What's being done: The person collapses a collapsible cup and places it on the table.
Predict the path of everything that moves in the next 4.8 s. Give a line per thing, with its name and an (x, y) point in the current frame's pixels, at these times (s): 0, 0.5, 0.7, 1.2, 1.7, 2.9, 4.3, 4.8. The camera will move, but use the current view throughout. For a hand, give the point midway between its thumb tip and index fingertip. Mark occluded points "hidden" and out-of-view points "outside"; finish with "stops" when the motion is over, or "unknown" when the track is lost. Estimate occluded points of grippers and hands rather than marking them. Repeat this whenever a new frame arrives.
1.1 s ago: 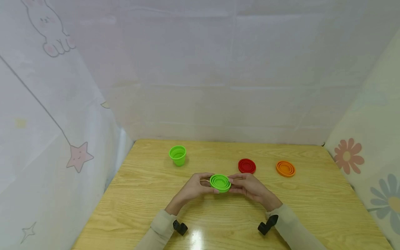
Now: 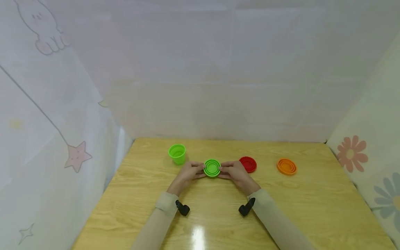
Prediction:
green collapsible cup: (177, 154) (177, 154) (177, 154) (177, 154) (177, 154) (177, 154) (199, 163) (215, 175)
left hand: (200, 166) (198, 161) (198, 162) (198, 164) (189, 158) (167, 155) (189, 163) (207, 175)
right hand: (214, 167) (210, 162) (211, 161) (212, 164) (202, 154) (177, 155) (195, 165) (212, 177)

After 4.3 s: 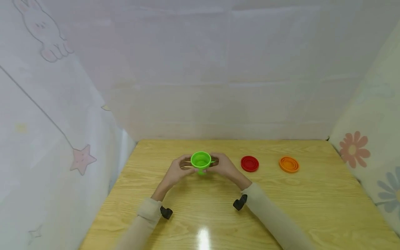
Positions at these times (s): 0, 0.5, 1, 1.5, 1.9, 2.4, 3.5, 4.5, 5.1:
green collapsible cup: (201, 162) (217, 174) (223, 180) (224, 184) (225, 187) (225, 185) (222, 183) (225, 186) (222, 181)
left hand: (191, 163) (209, 175) (216, 179) (217, 179) (218, 182) (212, 177) (213, 177) (214, 181) (213, 176)
right hand: (197, 165) (214, 177) (220, 182) (223, 179) (224, 179) (225, 181) (222, 178) (224, 182) (224, 178)

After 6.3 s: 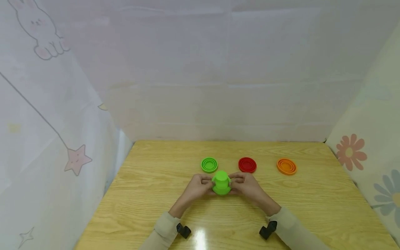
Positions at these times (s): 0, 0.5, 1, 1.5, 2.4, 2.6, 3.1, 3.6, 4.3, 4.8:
green collapsible cup: (221, 183) (221, 189) (222, 189) (222, 183) (222, 195) (221, 194) (220, 186) (221, 181) (221, 189) (223, 190)

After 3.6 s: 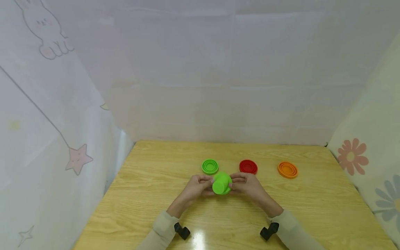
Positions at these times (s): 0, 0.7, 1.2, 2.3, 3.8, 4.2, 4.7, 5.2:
green collapsible cup: (222, 183) (222, 191) (224, 192) (221, 188) (224, 193) (223, 190) (223, 186) (223, 192)
left hand: (210, 181) (213, 186) (213, 186) (211, 181) (216, 188) (215, 184) (213, 180) (216, 185)

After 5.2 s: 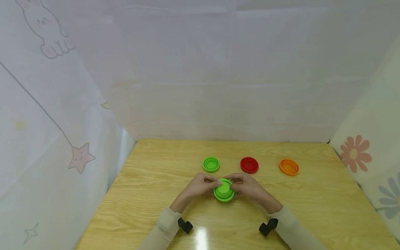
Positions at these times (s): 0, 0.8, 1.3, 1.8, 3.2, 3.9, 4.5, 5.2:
green collapsible cup: (224, 190) (222, 182) (224, 187) (226, 187) (224, 190) (220, 191) (222, 186) (223, 181)

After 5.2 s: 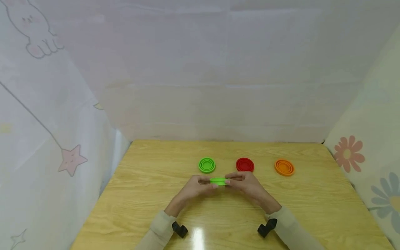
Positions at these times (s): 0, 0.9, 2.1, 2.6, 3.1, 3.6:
green collapsible cup: (219, 182) (218, 184) (201, 172) (184, 163) (175, 163) (173, 164)
left hand: (212, 185) (210, 185) (189, 172) (172, 163) (164, 163) (162, 164)
right hand: (220, 181) (221, 181) (204, 170) (186, 162) (177, 161) (175, 162)

